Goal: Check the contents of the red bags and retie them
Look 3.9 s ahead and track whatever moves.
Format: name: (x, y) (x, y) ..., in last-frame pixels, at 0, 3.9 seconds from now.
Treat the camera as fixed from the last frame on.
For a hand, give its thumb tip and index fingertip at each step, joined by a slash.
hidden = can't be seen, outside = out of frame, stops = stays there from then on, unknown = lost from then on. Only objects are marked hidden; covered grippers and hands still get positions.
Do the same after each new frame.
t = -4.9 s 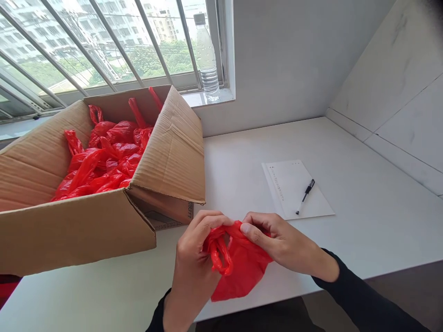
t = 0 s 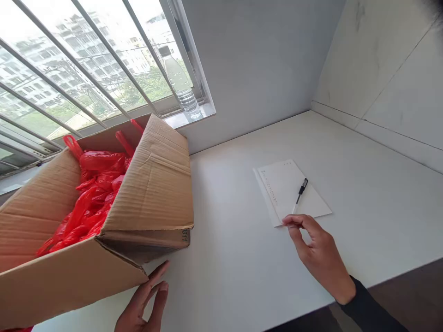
left hand: (167, 282)/(166, 266) (173, 274)/(185, 265)
right hand: (291, 226)/(284, 224) (295, 233)/(298, 215)

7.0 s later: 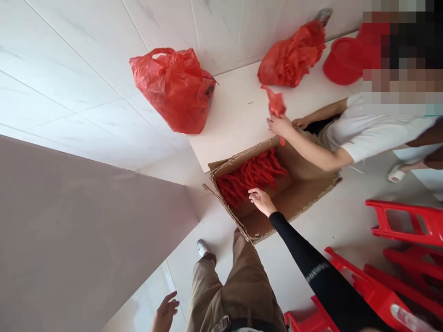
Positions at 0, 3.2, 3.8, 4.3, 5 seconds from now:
bunch of red plastic bags: (239, 183) (246, 199) (252, 204) (252, 202) (252, 194)
left hand: (177, 290)/(178, 295) (247, 204)/(248, 205) (251, 207)/(249, 207) (251, 205)/(248, 204) unknown
right hand: (248, 195)/(248, 193) (254, 207)/(251, 205) (251, 182)/(253, 179) (254, 183)/(256, 181) (258, 203)/(256, 202)

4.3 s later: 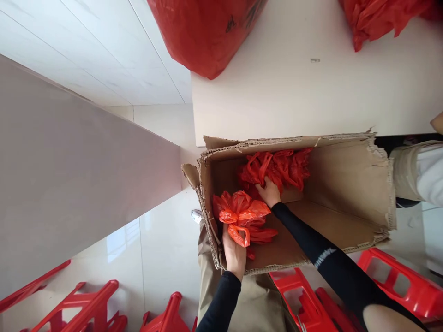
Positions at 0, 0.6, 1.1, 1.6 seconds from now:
bunch of red plastic bags: (242, 215) (248, 202) (241, 202) (244, 207)
right hand: (256, 185)/(260, 182) (251, 219)/(249, 216) (251, 211)/(248, 207) (253, 174)/(256, 169)

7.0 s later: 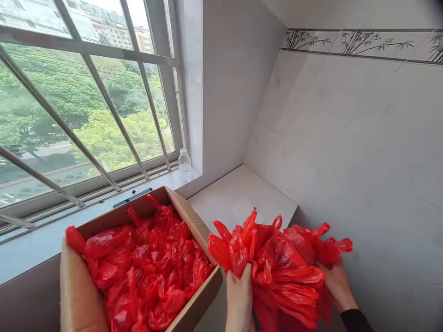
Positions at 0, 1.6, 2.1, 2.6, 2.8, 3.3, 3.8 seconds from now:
bunch of red plastic bags: (277, 267) (238, 174) stops
red bag with long tied handles: hidden (242, 221) (242, 221) (243, 226) (243, 234) (252, 239) (257, 243)
plump red plastic bag: hidden (252, 199) (255, 216) (258, 226) (260, 236) (272, 240) (278, 245)
left hand: (252, 257)/(247, 251) (229, 175)/(227, 177) (229, 204)/(225, 206) (237, 230)/(235, 233) (235, 238)/(233, 242) (240, 239)/(233, 238) (247, 250)/(239, 247)
right hand: (313, 259)/(311, 257) (251, 172)/(250, 169) (259, 222)/(254, 216) (263, 229)/(259, 226) (264, 235)/(262, 234) (268, 234)/(265, 234) (269, 234)/(267, 234)

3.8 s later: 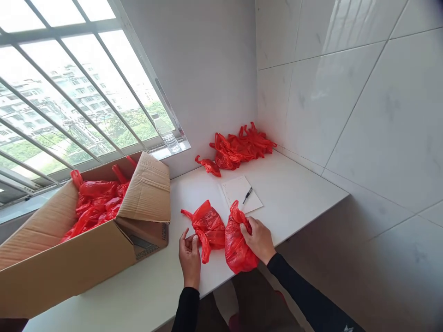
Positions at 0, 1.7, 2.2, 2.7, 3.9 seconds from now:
red bag with long tied handles: (208, 228) (203, 220) (202, 222) (201, 225) (200, 207)
plump red plastic bag: (239, 242) hidden hidden (240, 235) (253, 204)

